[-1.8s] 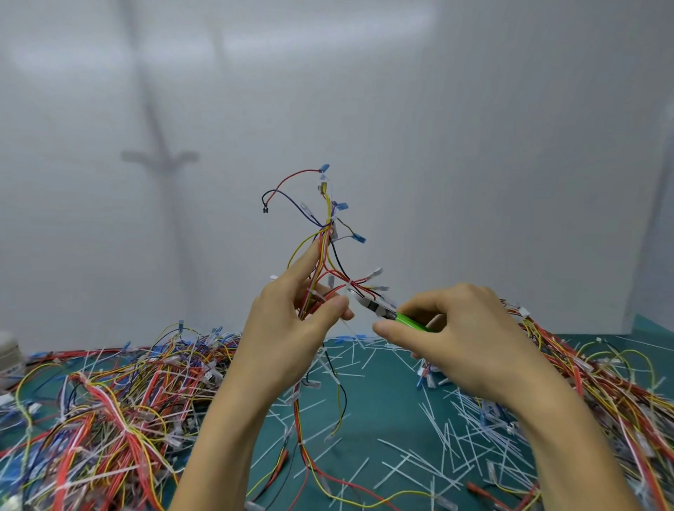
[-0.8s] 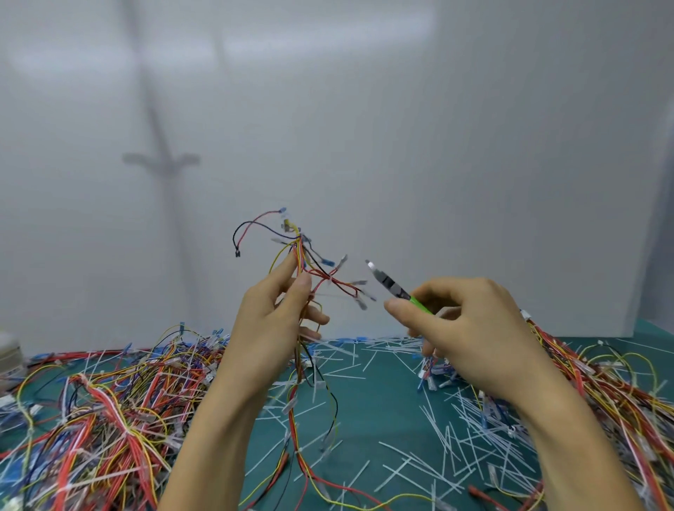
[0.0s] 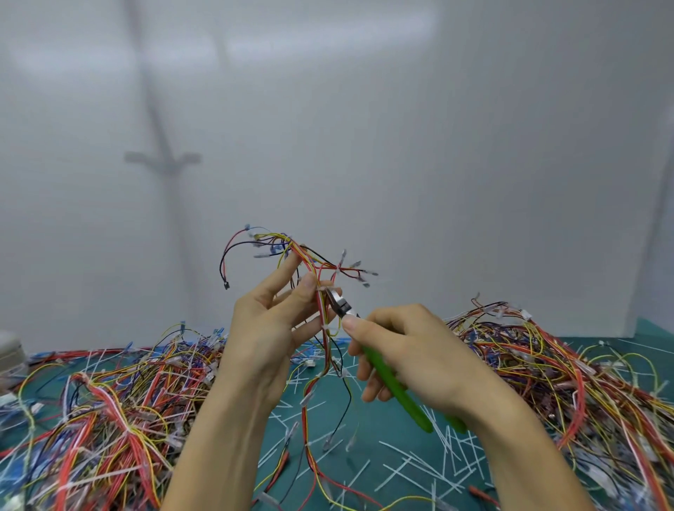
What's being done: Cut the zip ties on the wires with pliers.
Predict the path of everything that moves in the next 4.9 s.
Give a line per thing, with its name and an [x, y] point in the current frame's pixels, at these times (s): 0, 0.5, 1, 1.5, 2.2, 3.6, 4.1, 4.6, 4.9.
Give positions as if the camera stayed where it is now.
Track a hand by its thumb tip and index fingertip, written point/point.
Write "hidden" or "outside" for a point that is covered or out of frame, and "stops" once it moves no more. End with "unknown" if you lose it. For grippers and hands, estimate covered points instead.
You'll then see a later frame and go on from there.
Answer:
green-handled cutting pliers: [377, 360] [375, 362] [373, 364] [398, 335] [404, 292] [356, 312] [359, 298] [387, 336] [389, 319]
multicolored wire harness: [320, 300] [323, 302] [320, 301] [322, 308] [357, 320] [344, 318] [351, 318] [337, 315] [332, 315]
left hand: [315, 275]/[306, 247] [318, 274]/[309, 247] [318, 274]/[311, 246] [324, 284]/[301, 243] [350, 292]/[340, 282] [330, 286]/[320, 276] [342, 288]/[331, 279] [321, 277]/[312, 271] [316, 273]/[305, 265]
right hand: [340, 316]/[353, 354] [343, 315]/[354, 357] [338, 310]/[350, 359] [358, 287]/[368, 319] [372, 289]/[370, 288] [357, 304]/[368, 350] [361, 293]/[373, 340] [364, 282]/[359, 330] [340, 320]/[357, 329]

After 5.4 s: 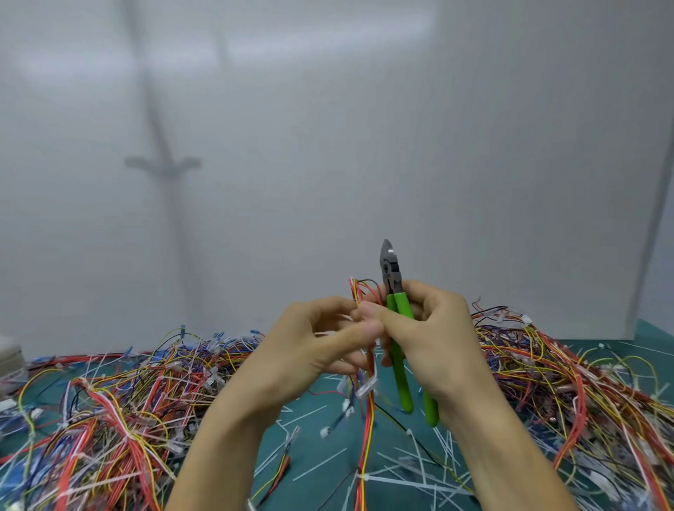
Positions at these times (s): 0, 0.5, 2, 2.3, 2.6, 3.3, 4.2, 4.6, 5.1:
green-handled cutting pliers: [399, 308] [417, 300] [362, 383] [355, 370] [409, 321] [387, 354] [382, 355] [386, 349] [376, 339]
multicolored wire harness: [368, 342] [345, 332] [312, 312] [307, 300] [317, 330] [305, 306] [300, 295] [302, 305] [328, 336]
left hand: [381, 322]/[379, 322] [345, 301]/[344, 303] [316, 289]/[326, 281] [306, 286]/[317, 279] [330, 296]/[299, 304] [329, 291]/[287, 289] [334, 290]/[286, 284] [327, 287]/[314, 297] [311, 306]/[327, 304]
right hand: [361, 304]/[365, 304] [394, 275]/[392, 288] [327, 416]/[353, 401] [325, 398]/[339, 382] [364, 336]/[384, 328] [363, 301]/[361, 368] [354, 304]/[351, 370] [361, 297]/[360, 358] [330, 349]/[352, 350]

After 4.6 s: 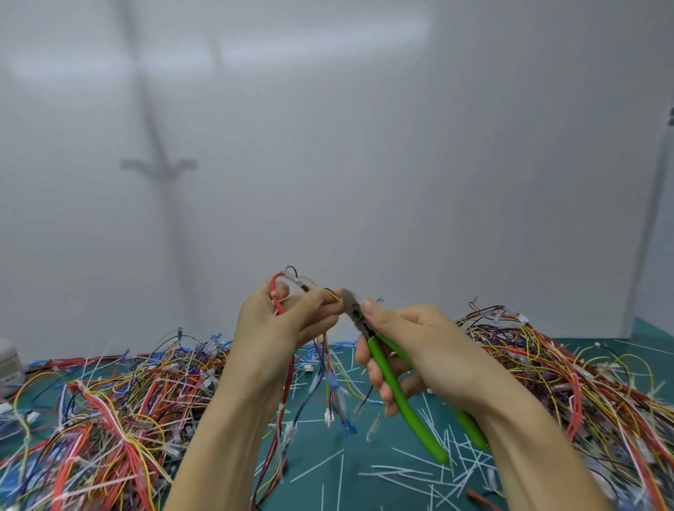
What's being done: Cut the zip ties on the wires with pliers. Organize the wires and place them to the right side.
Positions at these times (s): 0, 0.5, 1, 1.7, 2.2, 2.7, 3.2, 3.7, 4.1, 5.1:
green-handled cutting pliers: [379, 350] [370, 339] [390, 319] [379, 348] [345, 324] [370, 359] [377, 362] [450, 444] [405, 447] [405, 447]
multicolored wire harness: [297, 306] [323, 337] [348, 329] [322, 305] [326, 306] [326, 307] [273, 303] [277, 297] [310, 299] [384, 343]
left hand: [322, 288]/[309, 297] [307, 307]/[322, 305] [352, 301]/[360, 277] [326, 302]/[327, 298] [329, 301]/[329, 293] [330, 304]/[330, 296] [301, 328]/[299, 287] [287, 338]/[302, 289] [304, 322]/[338, 270] [304, 394]/[373, 368]
right hand: [356, 298]/[355, 359] [326, 350]/[347, 350] [344, 320]/[361, 311] [365, 279]/[357, 339] [352, 302]/[344, 354] [352, 306]/[356, 362] [374, 353]/[397, 384] [371, 403]/[391, 392] [389, 369]/[389, 356] [399, 313]/[391, 297]

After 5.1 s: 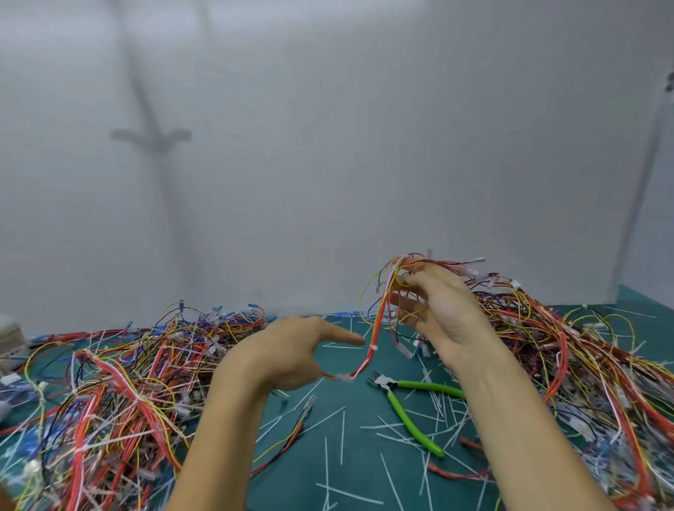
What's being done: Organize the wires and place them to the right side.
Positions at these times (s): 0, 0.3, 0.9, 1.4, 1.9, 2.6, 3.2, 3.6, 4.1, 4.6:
multicolored wire harness: [383, 306] [355, 309] [335, 298] [321, 275] [348, 281] [397, 261] [407, 261] [408, 262] [421, 262] [348, 282]
left hand: [308, 354]/[373, 330] [324, 254]/[332, 263] [324, 259]/[322, 254] [315, 252]/[298, 231] [360, 261]/[348, 240] [327, 254]/[334, 250] [330, 253]/[343, 266] [297, 238]/[313, 252] [329, 337]/[341, 289] [382, 278]/[389, 257]
right hand: [398, 278]/[390, 262] [363, 285]/[340, 284] [345, 296]/[316, 288] [370, 291]/[376, 268] [355, 241]/[345, 260] [409, 215]/[391, 230] [416, 209]/[399, 234] [419, 208]/[408, 227] [442, 203]/[444, 215] [381, 236]/[354, 256]

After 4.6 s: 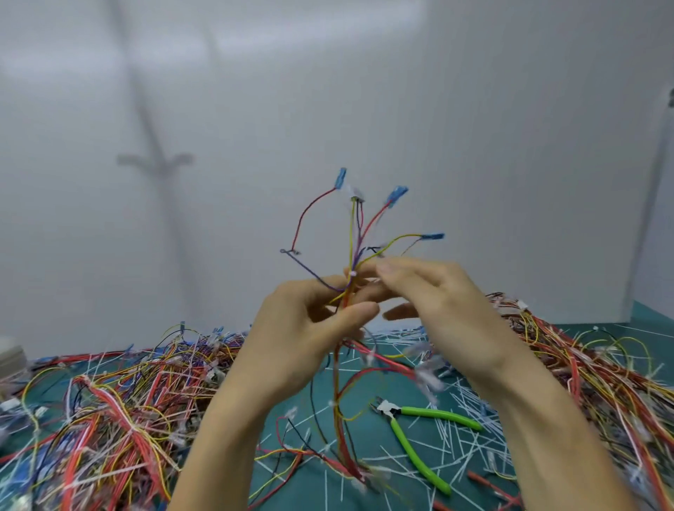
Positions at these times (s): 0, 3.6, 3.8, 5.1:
multicolored wire harness: [343, 311] [296, 274] [327, 274] [517, 194]
left hand: [378, 307]/[386, 284] [290, 253]/[274, 226] [337, 261]/[333, 221] [555, 357]/[559, 374]
right hand: [377, 263]/[350, 284] [338, 302]/[342, 250] [334, 286]/[330, 284] [498, 161]/[490, 157]

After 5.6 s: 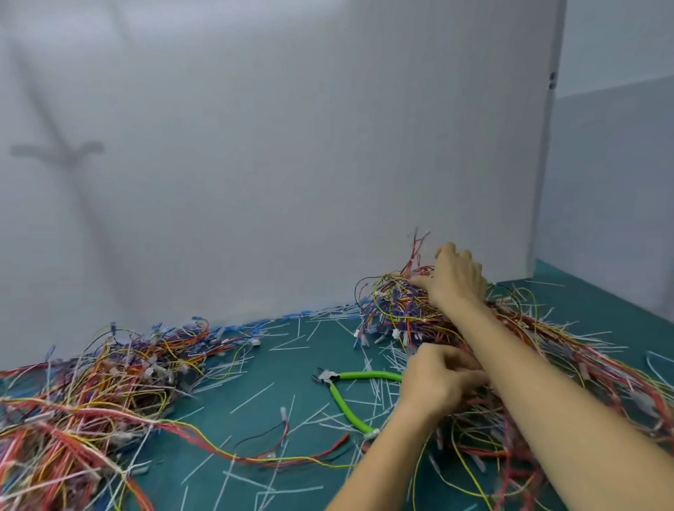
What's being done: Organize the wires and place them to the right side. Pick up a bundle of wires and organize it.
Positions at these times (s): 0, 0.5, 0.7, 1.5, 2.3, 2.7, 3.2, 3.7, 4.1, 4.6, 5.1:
multicolored wire harness: [432, 306] [452, 305] [442, 306] hidden hidden hidden hidden hidden hidden hidden hidden
multicolored wire harness: [132, 419] [132, 419] [132, 419] [199, 321] [181, 319] [223, 293] [237, 292] [288, 273] [269, 286] [273, 285] [294, 279]
left hand: [485, 379]/[484, 377] [330, 332]/[329, 339] [254, 336]/[254, 332] [112, 311]/[108, 304] [138, 295]/[154, 288] [223, 292]/[237, 296] [277, 317]/[285, 312] [219, 290]/[211, 283] [246, 268]/[259, 267] [219, 299]/[205, 299] [279, 326]/[284, 336]
right hand: [410, 277]/[438, 262] [397, 278]/[399, 263] [268, 341]/[279, 343] [259, 307]/[243, 318] [305, 326]/[296, 347] [269, 269]/[261, 267] [247, 289]/[240, 282] [294, 257]/[297, 249] [279, 270]/[262, 279] [288, 247]/[271, 264] [310, 237]/[289, 251]

